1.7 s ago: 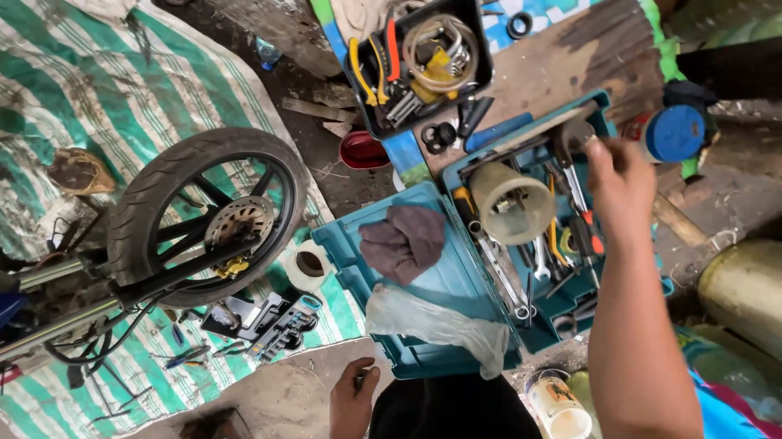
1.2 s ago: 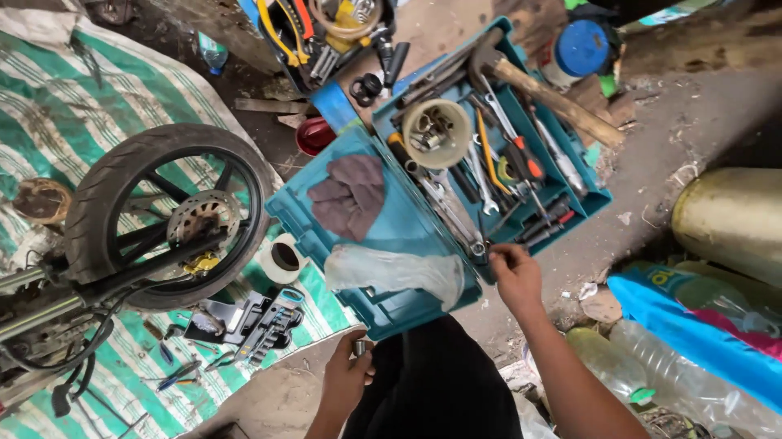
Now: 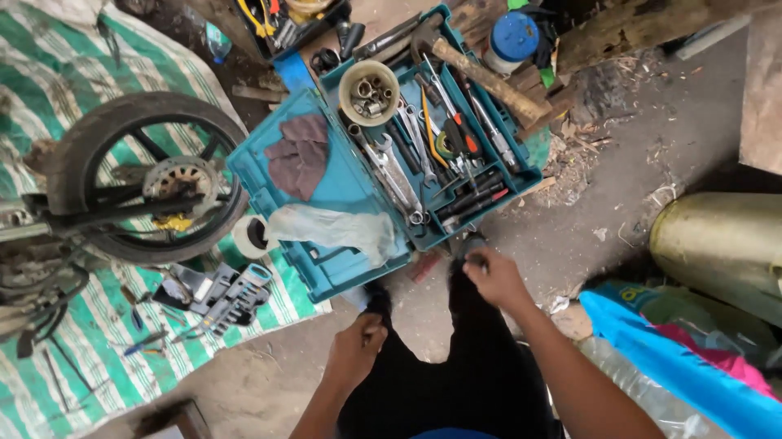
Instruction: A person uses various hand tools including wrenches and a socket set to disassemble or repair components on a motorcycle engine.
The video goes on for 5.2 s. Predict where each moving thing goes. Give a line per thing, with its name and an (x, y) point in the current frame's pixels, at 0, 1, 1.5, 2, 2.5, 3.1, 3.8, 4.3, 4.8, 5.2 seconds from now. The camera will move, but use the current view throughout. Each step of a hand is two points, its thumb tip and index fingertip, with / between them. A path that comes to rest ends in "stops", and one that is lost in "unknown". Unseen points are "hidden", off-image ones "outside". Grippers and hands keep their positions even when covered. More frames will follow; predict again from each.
chrome deep socket: (368, 338) (414, 274) (437, 242) (334, 241) (410, 276) (415, 343) (283, 377) outside outside outside
sliding T-handle wrench with socket adapter: (479, 263) (504, 257) (457, 266) (458, 296) (442, 256) (405, 295) (342, 347) outside outside outside
chrome deep socket: (453, 326) (505, 266) (469, 278) (466, 313) (453, 289) (415, 319) hidden hidden outside outside
left hand: (384, 329)/(381, 318) (439, 248)/(440, 245) (434, 234)/(444, 244) (320, 235)/(333, 231) (405, 272)/(407, 259) (417, 327)/(420, 310) (279, 387)/(277, 382) outside outside outside
right hand: (467, 266)/(467, 257) (496, 234)/(487, 230) (457, 253)/(458, 244) (458, 279)/(459, 270) (453, 244)/(429, 241) (412, 272)/(400, 271) (344, 308)/(337, 310) outside outside outside

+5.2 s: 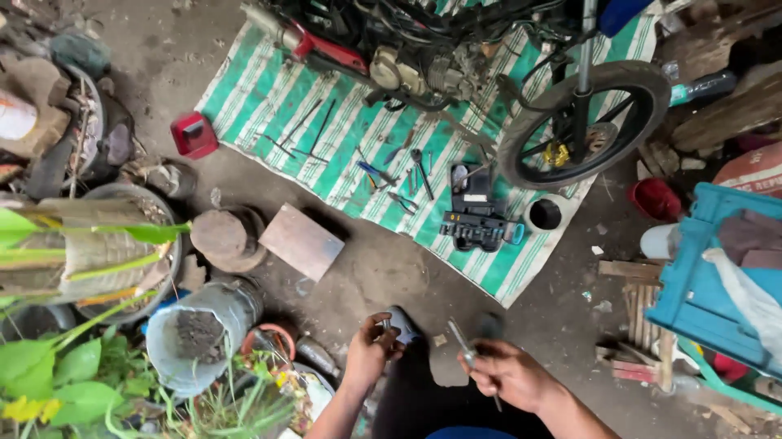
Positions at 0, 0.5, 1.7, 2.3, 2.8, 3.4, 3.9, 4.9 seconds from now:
chrome deep socket: (386, 324) (361, 231) (380, 120) (452, 127) (455, 109) stops
sliding T-handle wrench with socket adapter: (474, 361) (429, 224) (390, 154) (447, 164) (428, 161) (434, 176) stops
chrome deep socket: (457, 333) (424, 201) (393, 151) (449, 160) (426, 157) (432, 171) stops
left hand: (394, 330)/(393, 319) (362, 222)/(369, 216) (380, 121)/(388, 120) (455, 132)/(453, 127) (453, 112)/(455, 110) stops
right hand: (475, 361)/(464, 355) (423, 223)/(416, 218) (380, 154)/(381, 157) (439, 164)/(439, 163) (423, 160)/(423, 161) (428, 173)/(428, 177) stops

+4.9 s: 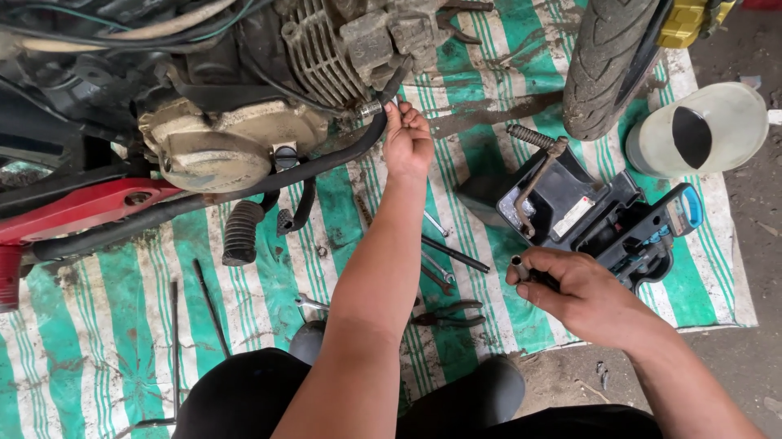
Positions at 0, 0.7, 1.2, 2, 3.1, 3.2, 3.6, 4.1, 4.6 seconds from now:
left hand: (389, 103)/(397, 101) (394, 101)/(402, 95) (391, 101)/(408, 102) (396, 109)/(404, 106) (404, 114)/(411, 118) (407, 120)/(410, 121) (396, 110)/(403, 105) (389, 101)/(409, 113) (389, 104)/(410, 110)

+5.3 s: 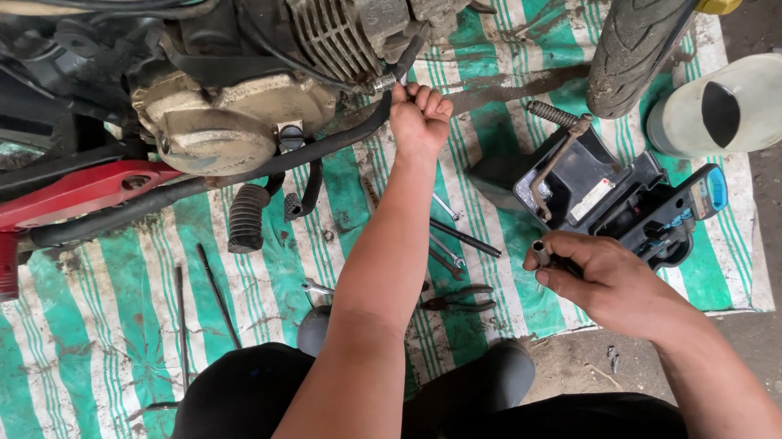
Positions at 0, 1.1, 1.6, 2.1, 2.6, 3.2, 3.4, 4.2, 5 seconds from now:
chrome deep socket: (402, 82) (411, 76) (416, 88) (410, 79) (413, 85) (481, 158) (449, 192) (461, 201) (400, 161)
sliding T-handle wrench with socket adapter: (558, 260) (557, 259) (556, 259) (555, 259) (557, 262) (568, 250) (565, 243) (506, 257) (464, 243)
chrome deep socket: (540, 250) (539, 248) (538, 248) (537, 248) (539, 251) (556, 235) (561, 221) (503, 208) hidden
left hand: (397, 80)/(413, 93) (406, 74)/(415, 77) (412, 95)/(419, 101) (401, 77)/(417, 71) (402, 78)/(424, 81) (483, 176)/(483, 153) (431, 200)/(438, 183) (453, 201)/(459, 192) (407, 169)/(393, 182)
right hand: (538, 271)/(530, 274) (540, 271)/(529, 274) (538, 270)/(528, 272) (538, 270)/(527, 273) (541, 272)/(529, 275) (556, 274)/(551, 250) (558, 260)/(547, 240) (491, 242)/(492, 239) (454, 252)/(453, 252)

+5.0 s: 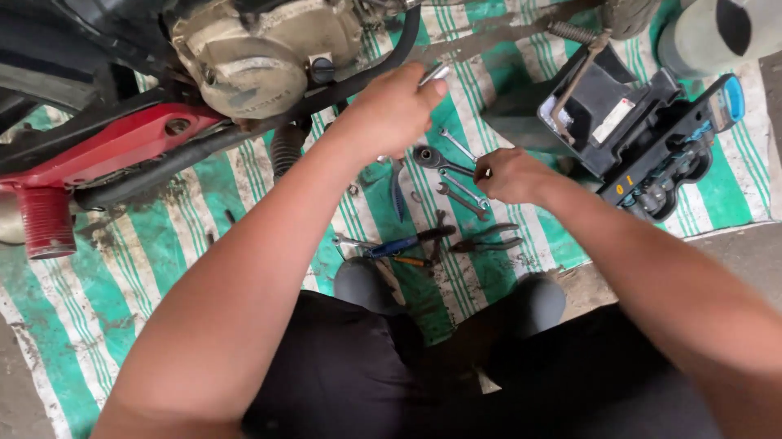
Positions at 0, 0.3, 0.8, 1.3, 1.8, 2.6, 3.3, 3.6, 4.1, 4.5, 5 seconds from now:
chrome deep socket: (434, 76) (448, 104) (446, 74) (485, 138) (525, 132) (517, 144) (408, 43) (342, 129) (355, 119) stops
sliding T-handle wrench with socket adapter: (489, 174) (438, 200) (452, 159) (589, 197) (582, 190) (592, 166) (543, 131) (478, 69) (434, 32) (431, 28) (433, 24)
chrome deep socket: hidden hidden hidden (635, 202) (603, 180) hidden hidden hidden hidden hidden hidden
left hand: (442, 81)/(426, 101) (451, 113)/(432, 127) (448, 103)/(443, 98) (522, 174)/(524, 142) (567, 152)/(573, 113) (554, 175)/(558, 140) (450, 46)/(447, 53) (384, 127)/(392, 153) (389, 123)/(396, 124) stops
right hand: (481, 183)/(478, 186) (428, 206)/(441, 194) (431, 172)/(433, 160) (539, 211)/(574, 179) (612, 134)/(587, 126) (561, 170)/(577, 138) (546, 122)/(532, 107) (464, 70)/(462, 60) (425, 26)/(430, 20) (420, 19)/(419, 12) (422, 16)/(417, 11)

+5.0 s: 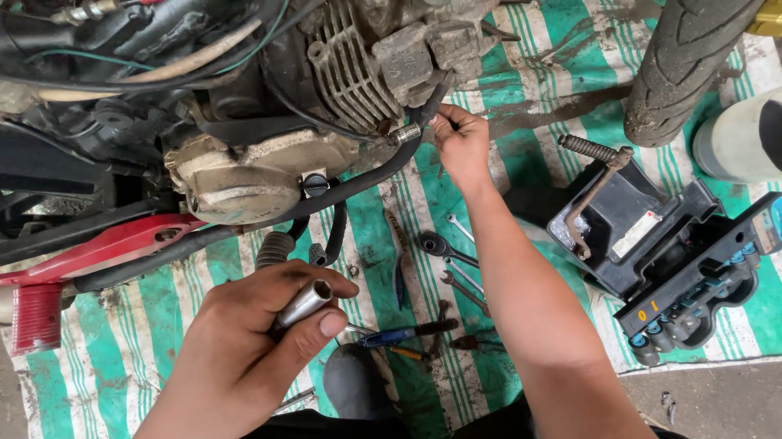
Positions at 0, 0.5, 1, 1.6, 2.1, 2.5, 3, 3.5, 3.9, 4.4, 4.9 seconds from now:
chrome deep socket: (304, 304) (309, 313) (300, 314) (298, 317) (303, 279) (335, 253) (420, 301) (420, 335) (420, 354) (374, 349) outside
sliding T-handle wrench with socket adapter: (440, 121) (449, 121) (442, 127) (442, 133) (456, 156) (531, 166) (473, 326) (522, 341) (491, 391) (503, 414) outside
chrome deep socket: hidden hidden hidden hidden hidden hidden hidden hidden hidden (353, 367) outside
left hand: (339, 314)/(354, 299) (345, 326)/(360, 309) (335, 328)/(349, 309) (328, 332)/(345, 315) (317, 291)/(356, 286) (348, 271)/(342, 277) (413, 324)/(424, 301) (420, 353)/(430, 315) (438, 381)/(447, 338) (407, 374)/(420, 374) outside
right hand: (429, 114)/(425, 108) (433, 120)/(430, 119) (430, 120)/(427, 120) (436, 119)/(432, 123) (445, 128)/(445, 128) (521, 173)/(523, 158) (463, 326)/(465, 302) (514, 320)/(501, 306) (479, 381)/(456, 334) (483, 433)/(481, 380) outside/(489, 419)

